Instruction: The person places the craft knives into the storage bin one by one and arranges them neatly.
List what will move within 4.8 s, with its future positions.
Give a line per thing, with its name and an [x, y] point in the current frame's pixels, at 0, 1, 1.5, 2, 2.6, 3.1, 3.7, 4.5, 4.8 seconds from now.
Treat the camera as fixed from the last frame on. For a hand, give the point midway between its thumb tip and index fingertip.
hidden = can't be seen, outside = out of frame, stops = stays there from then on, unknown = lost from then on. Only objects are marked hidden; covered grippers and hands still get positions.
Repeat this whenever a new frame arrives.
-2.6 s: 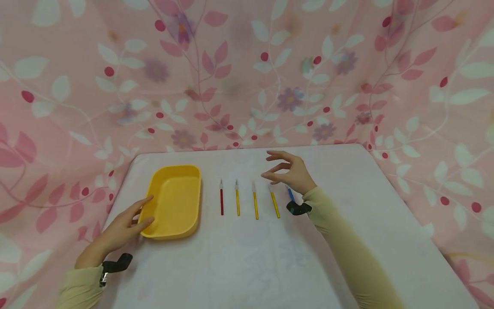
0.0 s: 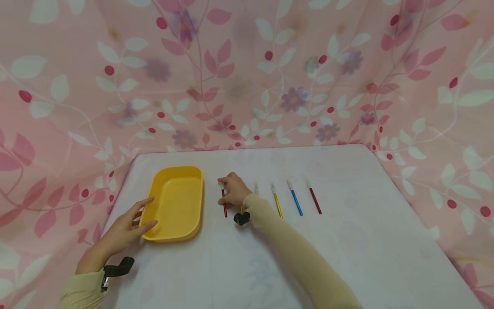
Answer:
red craft knife: [224, 200] [213, 188] [191, 177] [171, 185] [164, 193] [165, 199] stops
right hand: [216, 192] [207, 177] [188, 166] [167, 176] [160, 186] [160, 190] [160, 192] [156, 186] [153, 179]

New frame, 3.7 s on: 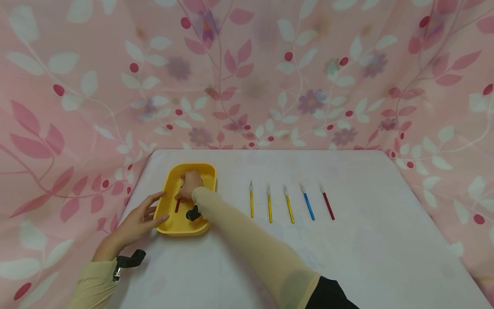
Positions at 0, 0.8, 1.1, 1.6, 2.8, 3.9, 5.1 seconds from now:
right hand: [174, 188] [172, 181] [170, 174] [175, 171] [237, 180] [247, 189] [245, 193]

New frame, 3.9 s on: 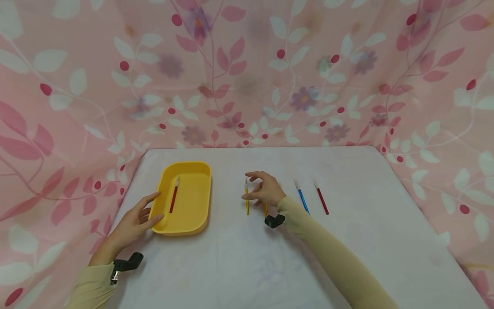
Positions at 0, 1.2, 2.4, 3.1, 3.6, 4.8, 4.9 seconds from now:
yellow craft knife: [247, 198] [248, 199] [250, 199] [248, 199] [244, 201] [208, 186] [203, 185]
right hand: [242, 187] [240, 191] [241, 193] [241, 191] [236, 192] [202, 175] [197, 175]

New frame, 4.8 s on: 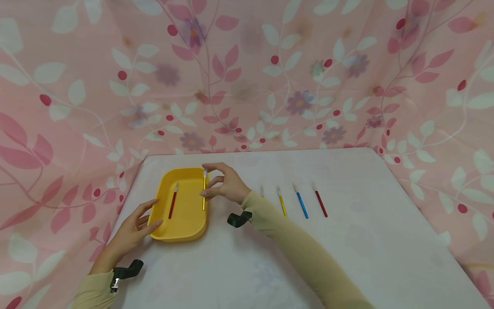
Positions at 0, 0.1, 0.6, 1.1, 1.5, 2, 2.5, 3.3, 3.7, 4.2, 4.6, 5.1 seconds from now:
yellow craft knife: [205, 190] [200, 190] [187, 192] [179, 193] [179, 199] stops
right hand: [199, 180] [194, 180] [181, 183] [174, 185] [173, 189] [173, 193] [173, 193] [171, 189] [165, 186] [161, 185] [173, 182] [199, 183]

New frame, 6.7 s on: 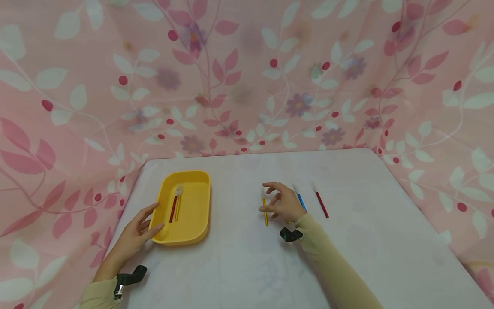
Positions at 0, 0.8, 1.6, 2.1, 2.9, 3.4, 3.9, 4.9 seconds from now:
yellow craft knife: [265, 208] [264, 207] [266, 208] [266, 207] [260, 207] [252, 201] [241, 201] [205, 192]
right hand: [259, 198] [257, 200] [258, 202] [259, 199] [254, 196] [246, 190] [235, 190] [200, 181]

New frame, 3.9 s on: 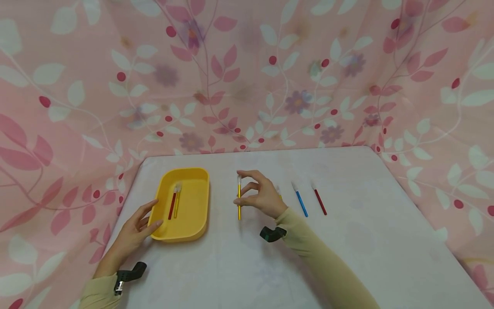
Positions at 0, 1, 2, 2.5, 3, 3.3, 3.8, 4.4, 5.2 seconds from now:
yellow craft knife: [239, 198] [204, 189] [186, 188] [182, 196] [182, 200] stops
right hand: [233, 187] [199, 178] [180, 180] [176, 185] [177, 191] [177, 191] [177, 191] [177, 187] [178, 175]

